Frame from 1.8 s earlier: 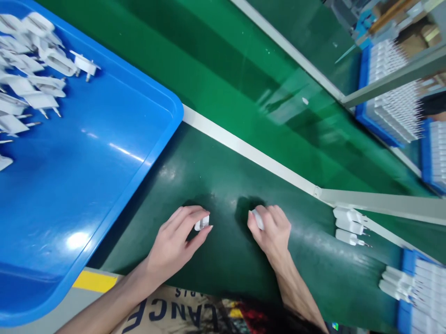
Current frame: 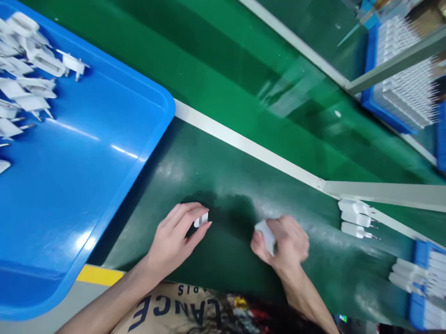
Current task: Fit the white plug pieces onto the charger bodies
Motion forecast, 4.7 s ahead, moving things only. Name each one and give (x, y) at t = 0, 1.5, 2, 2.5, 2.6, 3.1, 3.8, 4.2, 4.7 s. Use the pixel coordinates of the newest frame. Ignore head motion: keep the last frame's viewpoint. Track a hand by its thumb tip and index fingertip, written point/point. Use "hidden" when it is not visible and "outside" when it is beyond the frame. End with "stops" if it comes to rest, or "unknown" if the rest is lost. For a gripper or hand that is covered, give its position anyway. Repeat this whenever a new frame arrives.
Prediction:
white charger body with yellow insides: (266, 236) (237, 244) (234, 255) (231, 260) (232, 259) (228, 263) (238, 288) (237, 284) (237, 228)
right hand: (248, 218)/(251, 219) (235, 256)/(229, 235) (235, 266)/(228, 245) (229, 255)/(228, 253) (229, 254)/(227, 252) (232, 259)/(227, 249) (227, 275)/(238, 270) (227, 271)/(235, 266) (227, 237)/(229, 220)

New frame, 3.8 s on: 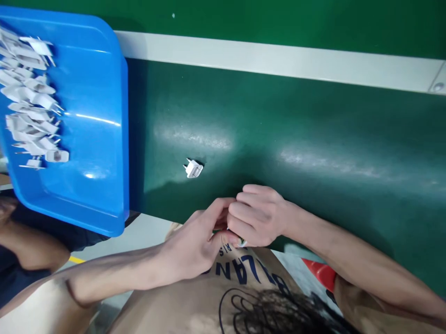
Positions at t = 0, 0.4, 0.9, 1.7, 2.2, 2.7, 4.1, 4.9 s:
white two-pin plug piece: (194, 169) (194, 169) (195, 169) (241, 178) (240, 181) (242, 183) (236, 192) (303, 168)
white charger body with yellow insides: (240, 241) (240, 237) (239, 182) (231, 195) (233, 190) (234, 188) (236, 187) (237, 185)
left hand: (230, 229)/(237, 215) (230, 227)/(239, 210) (195, 184)/(195, 164) (241, 192)/(237, 173) (243, 186)/(242, 178) (240, 184)/(241, 178) (240, 191)/(243, 179) (242, 194)/(247, 173)
right hand: (223, 228)/(243, 225) (222, 224)/(240, 221) (225, 192)/(229, 173) (233, 196)/(237, 185) (235, 191)/(231, 187) (239, 190)/(230, 187) (247, 199)/(235, 197) (310, 169)/(307, 154)

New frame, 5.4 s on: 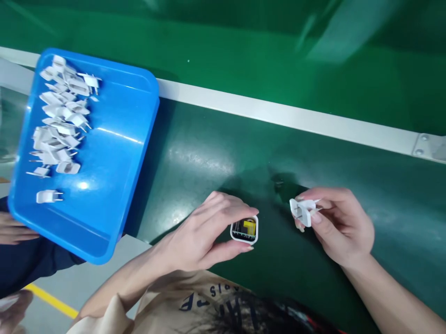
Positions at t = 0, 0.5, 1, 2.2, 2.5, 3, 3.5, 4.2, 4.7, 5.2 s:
white two-pin plug piece: (303, 211) (303, 211) (303, 211) (283, 207) (279, 213) stops
white charger body with yellow insides: (245, 228) (246, 231) (250, 238) (248, 221) (257, 230) (263, 236) (277, 234) (278, 270) (280, 278) (282, 276)
left hand: (249, 249)/(259, 215) (252, 255)/(262, 215) (251, 256)/(260, 220) (247, 235)/(246, 231) (257, 242)/(260, 238) (250, 241)/(261, 243) (276, 246)/(279, 217) (269, 269)/(290, 251) (273, 277)/(296, 259) (288, 280)/(290, 257)
right hand: (309, 212)/(305, 196) (309, 211)/(302, 196) (306, 212)/(302, 196) (278, 221)/(283, 209) (264, 247)/(267, 228) (268, 241)/(267, 221) (279, 234)/(277, 231) (287, 255)/(276, 260) (282, 257)/(279, 263) (279, 265)/(270, 253)

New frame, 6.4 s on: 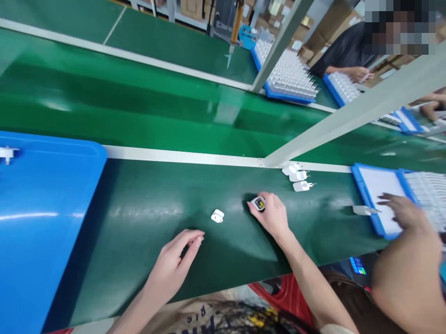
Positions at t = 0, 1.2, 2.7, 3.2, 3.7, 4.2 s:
white two-pin plug piece: (217, 216) (217, 216) (217, 216) (217, 216) (221, 222) (236, 225)
white charger body with yellow insides: (259, 203) (225, 235) (224, 256) (221, 275) (251, 199) (257, 216)
left hand: (200, 239)/(204, 235) (225, 236)/(218, 212) unknown
right hand: (250, 201)/(256, 198) (218, 238)/(214, 227) (226, 261)/(213, 248) (220, 274)/(208, 260) (245, 202)/(245, 189) (246, 231)/(245, 213)

